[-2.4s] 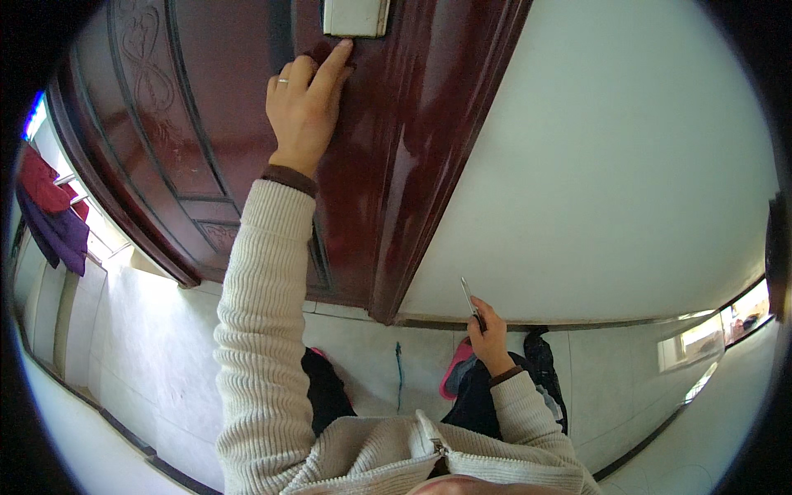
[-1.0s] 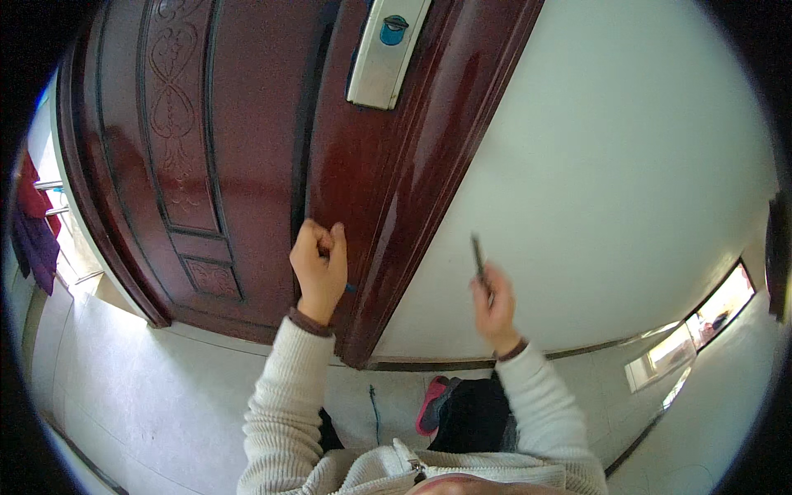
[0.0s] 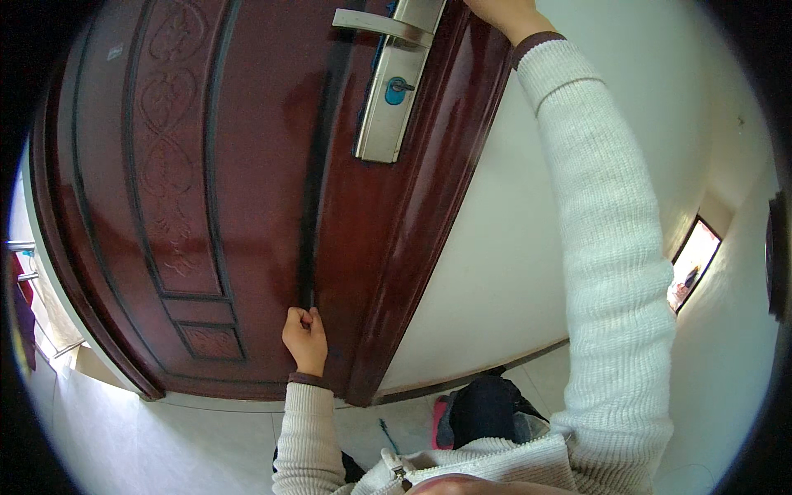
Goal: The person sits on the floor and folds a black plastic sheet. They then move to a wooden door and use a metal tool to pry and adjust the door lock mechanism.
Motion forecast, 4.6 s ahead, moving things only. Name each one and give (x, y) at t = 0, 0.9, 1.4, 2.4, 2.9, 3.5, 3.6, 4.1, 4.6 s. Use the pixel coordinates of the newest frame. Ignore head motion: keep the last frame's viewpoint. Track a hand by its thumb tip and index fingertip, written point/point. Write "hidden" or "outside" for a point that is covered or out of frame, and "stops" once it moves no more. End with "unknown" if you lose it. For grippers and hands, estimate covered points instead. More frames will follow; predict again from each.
slim metal utility knife: hidden hidden hidden (499, 135) (472, 113) (457, 41) (443, 35) (414, 6) (398, 4)
blue protective film scraps: hidden hidden hidden (313, 304) outside hidden hidden hidden hidden
left hand: (312, 309)/(306, 322) (300, 317)/(295, 330) (302, 318)/(296, 332) (300, 246)/(288, 243) outside outside outside outside outside
right hand: outside outside outside (490, 171)/(477, 159) (489, 128)/(469, 124) (473, 44)/(461, 45) (440, 20)/(434, 36) outside/(392, 0) outside

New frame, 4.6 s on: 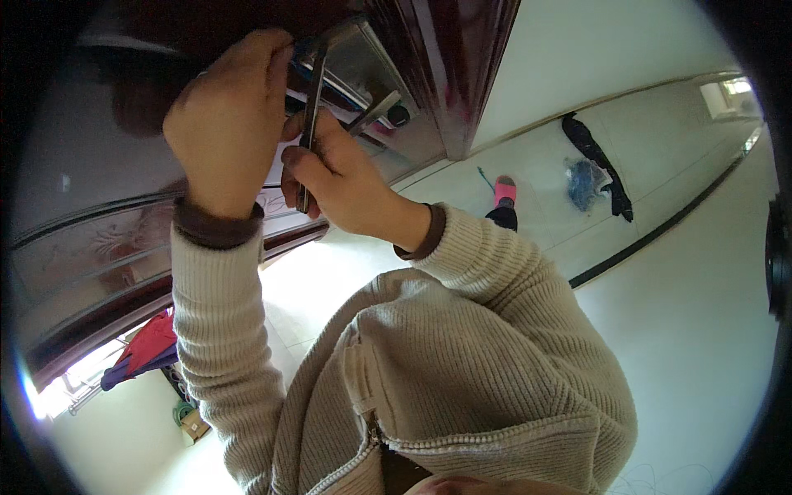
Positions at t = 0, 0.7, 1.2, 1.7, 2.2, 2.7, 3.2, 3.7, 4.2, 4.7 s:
slim metal utility knife: (311, 118) (302, 102) (288, 98) (285, 125) (281, 126) (268, 127) (300, 168) (349, 126) (344, 103) (340, 92)
left hand: (286, 53)/(279, 49) (299, 52)/(293, 49) (288, 56)/(280, 51) (280, 58)/(274, 52) (290, 54)/(268, 50) (289, 56)/(261, 51) (277, 80)/(291, 56) (283, 98)/(278, 94) (296, 84)/(286, 77) (299, 83)/(283, 77)
right hand: (293, 152)/(282, 141) (271, 150)/(269, 129) (248, 158)/(257, 145) (262, 168)/(259, 145) (260, 159)/(253, 138) (244, 177)/(244, 159) (294, 217)/(278, 192) (368, 166)/(361, 134) (357, 132)/(349, 98) (362, 135)/(347, 99)

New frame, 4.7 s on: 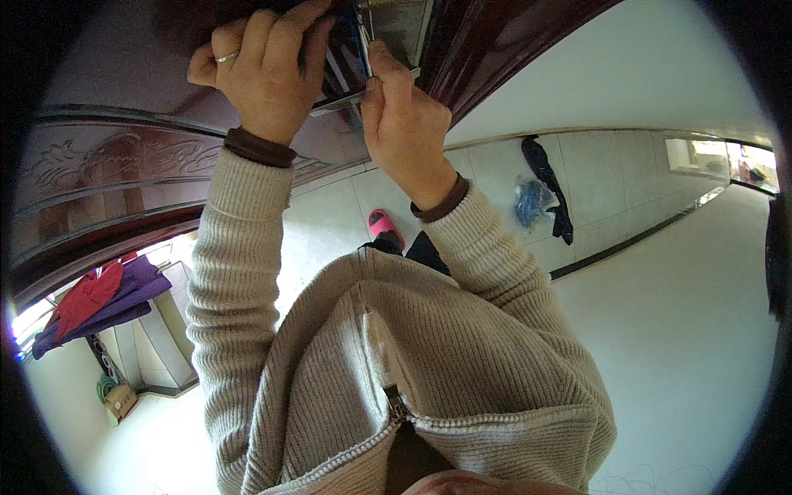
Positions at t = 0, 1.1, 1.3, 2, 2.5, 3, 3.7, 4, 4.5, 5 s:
slim metal utility knife: (365, 43) (373, 42) (371, 44) (371, 52) (376, 55) (428, 79) (430, 44) (459, 39) (463, 52) (410, 68)
left hand: (328, 23)/(319, 9) (328, 21)/(321, 12) (329, 21)/(325, 11) (327, 18)/(320, 10) (330, 32)/(324, 20) (356, 35)/(347, 34) (350, 44)/(344, 45) (350, 46)/(339, 45) (355, 57)/(344, 57) (353, 54)/(342, 50)
right hand: (367, 93)/(373, 50) (372, 81)/(383, 44) (373, 82)/(382, 46) (383, 104)/(382, 73) (380, 94)/(386, 60) (435, 115)/(437, 82) (450, 83)/(446, 52) (473, 76)/(468, 46) (479, 85)/(471, 53) (431, 110)/(416, 86)

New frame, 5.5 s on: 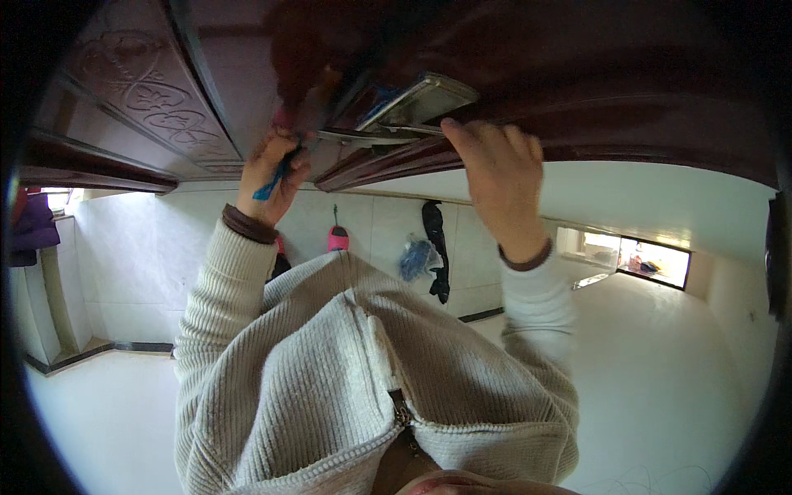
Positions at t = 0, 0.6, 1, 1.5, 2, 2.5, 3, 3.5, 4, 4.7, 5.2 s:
slim metal utility knife: (415, 129) (385, 131) (383, 125) (384, 127) (390, 122) (391, 121) (395, 118) (383, 122) (376, 125) hidden hidden
blue protective film scraps: (273, 179) (310, 202) (302, 206) (291, 208) (284, 211) (292, 213) (351, 138) (348, 136) (351, 139) hidden hidden
left hand: (290, 138)/(291, 136) (306, 166)/(308, 176) (305, 172)/(302, 180) (299, 175)/(295, 182) (296, 178)/(290, 180) (303, 178)/(304, 178) (367, 126)/(356, 129) (359, 129)/(348, 127) (352, 142)/(351, 127) (363, 131)/(355, 129) (365, 127)/(356, 126)
right hand: (463, 156)/(454, 129) (420, 159)/(423, 153) (415, 155)/(415, 148) (412, 157)/(417, 152) (425, 148)/(427, 144) (421, 145)/(421, 140) (428, 143)/(431, 139) (411, 148)/(412, 144) (401, 153)/(404, 146) (416, 147)/(414, 139) (423, 136)/(420, 129)

